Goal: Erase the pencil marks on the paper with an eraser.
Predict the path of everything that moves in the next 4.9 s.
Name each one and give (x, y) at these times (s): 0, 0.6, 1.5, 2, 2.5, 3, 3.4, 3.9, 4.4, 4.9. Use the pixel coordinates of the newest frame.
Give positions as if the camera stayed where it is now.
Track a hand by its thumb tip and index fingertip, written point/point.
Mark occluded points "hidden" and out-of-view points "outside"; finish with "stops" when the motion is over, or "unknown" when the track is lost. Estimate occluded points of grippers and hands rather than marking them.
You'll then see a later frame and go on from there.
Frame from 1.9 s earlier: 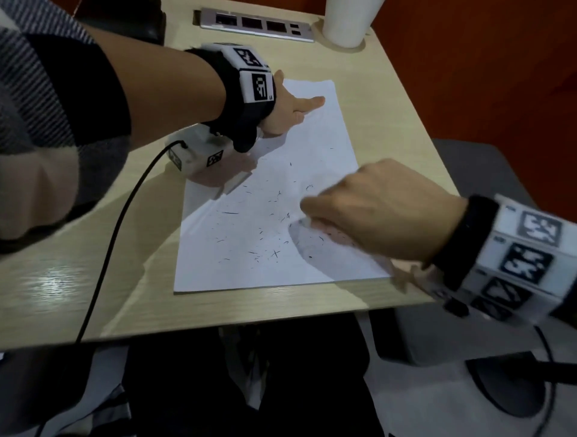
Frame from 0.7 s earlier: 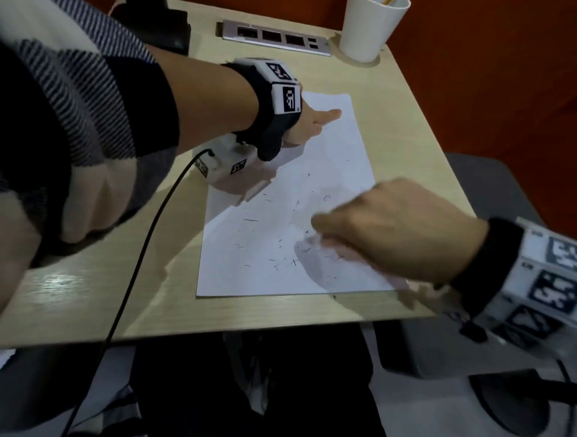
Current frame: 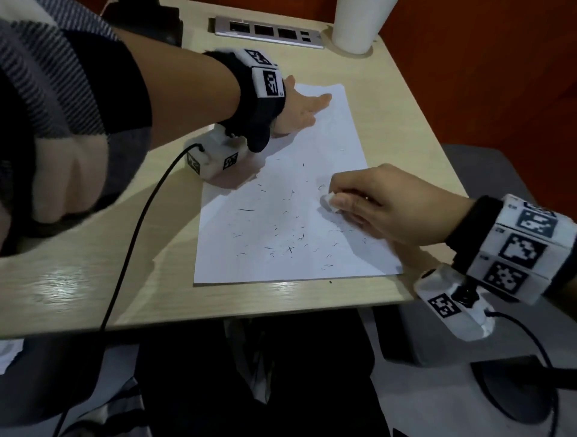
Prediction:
small white eraser: (332, 202) (357, 168) (360, 202) (372, 191) (370, 171) (368, 172) (263, 217) (259, 210) (223, 217) (228, 172)
left hand: (323, 119)/(324, 93) (269, 173)/(286, 129) (234, 203)/(256, 136) (232, 191)/(258, 138) (237, 196)/(260, 141) (231, 186)/(255, 135) (231, 175)/(257, 137) (231, 173)/(255, 135) (230, 170)/(256, 137) (225, 172)/(260, 107)
right hand: (331, 193)/(354, 211) (361, 161)/(358, 189) (364, 206)/(351, 205) (376, 194)/(366, 194) (376, 171)/(363, 168) (373, 172)/(361, 170) (265, 219)/(256, 228) (264, 210)/(252, 229) (232, 205)/(223, 224) (233, 164)/(217, 181)

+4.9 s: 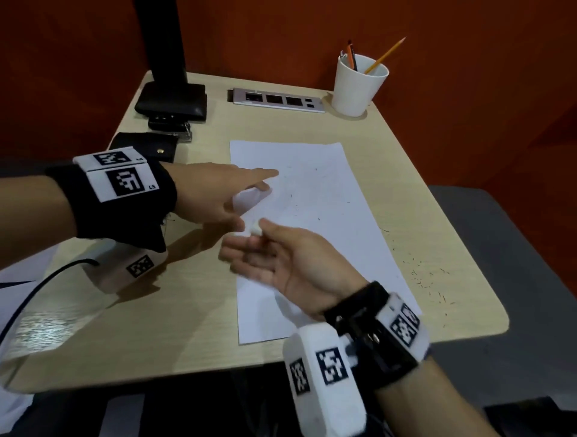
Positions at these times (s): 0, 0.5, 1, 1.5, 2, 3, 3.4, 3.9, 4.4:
small white eraser: (257, 230) (270, 192) (292, 165) (320, 168) (318, 158) (386, 184) (382, 202) (345, 181) (391, 171)
left hand: (249, 225)/(278, 169) (227, 192)/(269, 162) (258, 195)/(277, 140) (257, 213)/(259, 160) (260, 216)/(263, 141) (257, 218)/(254, 140) (256, 218)/(252, 173) (256, 217)/(253, 170) (256, 220)/(262, 135)
right hand: (260, 223)/(249, 239) (279, 191)/(264, 202) (293, 165)/(279, 177) (318, 170)/(305, 172) (317, 161)/(302, 164) (378, 189)/(375, 185) (383, 201)/(365, 198) (344, 180)/(333, 183) (388, 175)/(374, 171)

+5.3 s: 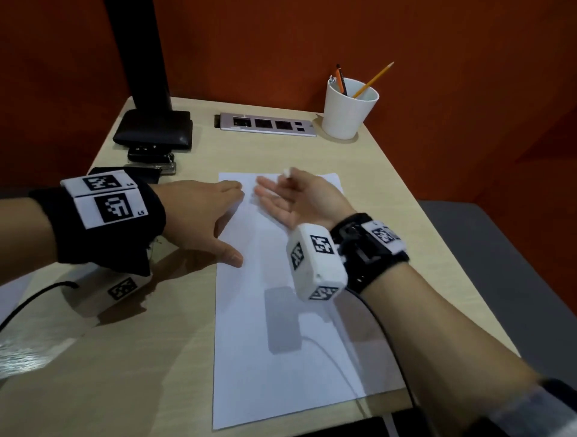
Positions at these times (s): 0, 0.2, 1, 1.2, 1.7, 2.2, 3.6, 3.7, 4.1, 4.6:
small white eraser: (286, 173) (316, 177) (307, 168) (260, 181) (254, 171) (392, 152) (311, 191) (307, 191) (330, 212) (306, 192)
left hand: (251, 263)/(236, 215) (248, 261)/(236, 209) (250, 260)/(237, 209) (248, 263)/(250, 163) (245, 266)/(251, 155) (256, 241)/(240, 203) (307, 243)/(304, 180) (308, 242)/(304, 180) (306, 241)/(303, 179) (315, 232)/(302, 190)
right hand: (287, 174)/(283, 184) (312, 176)/(296, 183) (306, 171)/(301, 177) (257, 181)/(250, 188) (259, 177)/(253, 185) (389, 156)/(384, 162) (314, 191)/(321, 190) (310, 192)/(309, 191) (338, 210)/(343, 211) (307, 189)/(303, 188)

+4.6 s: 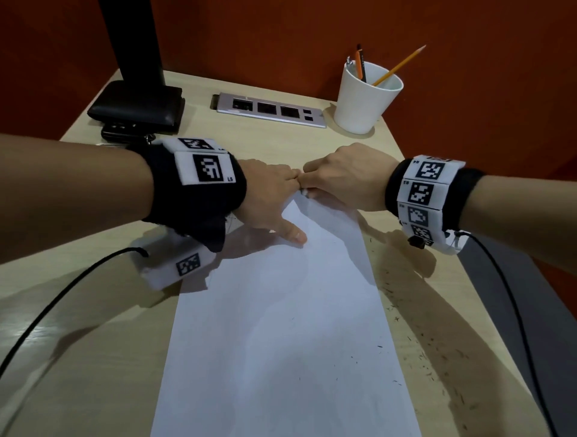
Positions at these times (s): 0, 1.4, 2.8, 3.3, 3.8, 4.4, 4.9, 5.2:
small white eraser: (304, 192) (323, 195) (336, 189) (301, 203) (322, 195) (295, 201) (286, 188) (308, 216)
left hand: (308, 241)/(300, 188) (341, 256)/(313, 197) (339, 253)/(320, 180) (285, 299)/(311, 224) (283, 302)/(309, 226) (285, 306)/(309, 231) stops
right hand: (305, 189)/(301, 187) (325, 194)/(324, 194) (335, 184)/(357, 195) (303, 203)/(332, 207) (320, 194)/(350, 196) (298, 202)/(327, 202) (289, 191)/(315, 191) (309, 210)/(338, 209)

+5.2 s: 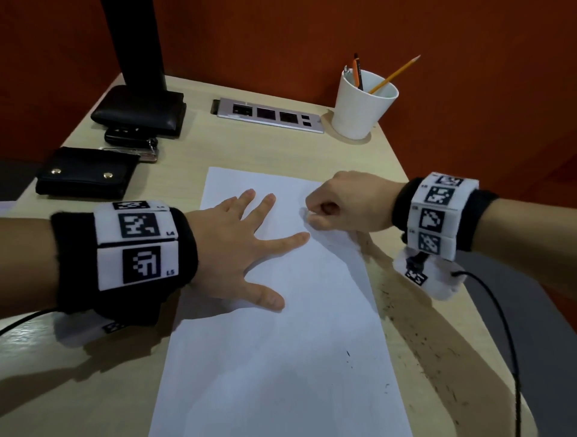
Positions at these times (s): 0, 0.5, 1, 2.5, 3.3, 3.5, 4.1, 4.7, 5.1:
small white eraser: (307, 217) (308, 245) (315, 240) (396, 183) (383, 195) (348, 209) (359, 184) (380, 199) (261, 169)
left hand: (285, 306)/(307, 232) (288, 307)/(307, 230) (272, 328)/(309, 233) (269, 304)/(307, 240) (265, 289)/(285, 218) (266, 290)/(283, 215) (271, 260)/(279, 200) (201, 323)/(247, 261) (211, 324)/(260, 257)
right hand: (308, 212)/(337, 210) (314, 245)/(339, 246) (321, 240)/(351, 240) (388, 188)/(382, 194) (376, 197)/(369, 202) (346, 208)/(348, 225) (360, 179)/(351, 189) (376, 196)/(363, 202) (264, 167)/(256, 179)

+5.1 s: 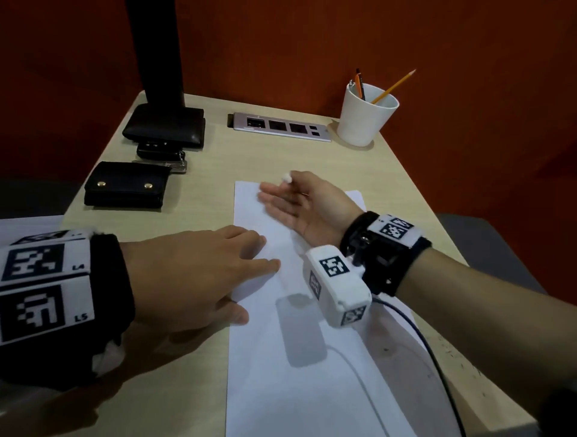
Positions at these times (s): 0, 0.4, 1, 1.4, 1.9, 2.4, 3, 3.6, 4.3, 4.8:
small white eraser: (288, 178) (377, 184) (421, 194) (323, 202) (303, 217) (321, 225) (322, 288) (302, 269) (309, 294) (309, 267)
left hand: (258, 318)/(295, 257) (254, 321)/(294, 258) (260, 313)/(293, 255) (285, 220)/(296, 203) (294, 224)/(309, 205) stops
right hand: (290, 175)/(285, 186) (374, 186)/(369, 191) (422, 196)/(413, 199) (320, 197)/(333, 214) (307, 214)/(307, 212) (324, 224)/(334, 226) (325, 287)/(331, 284) (308, 268)/(305, 265) (316, 290)/(328, 290) (315, 259)/(330, 262)

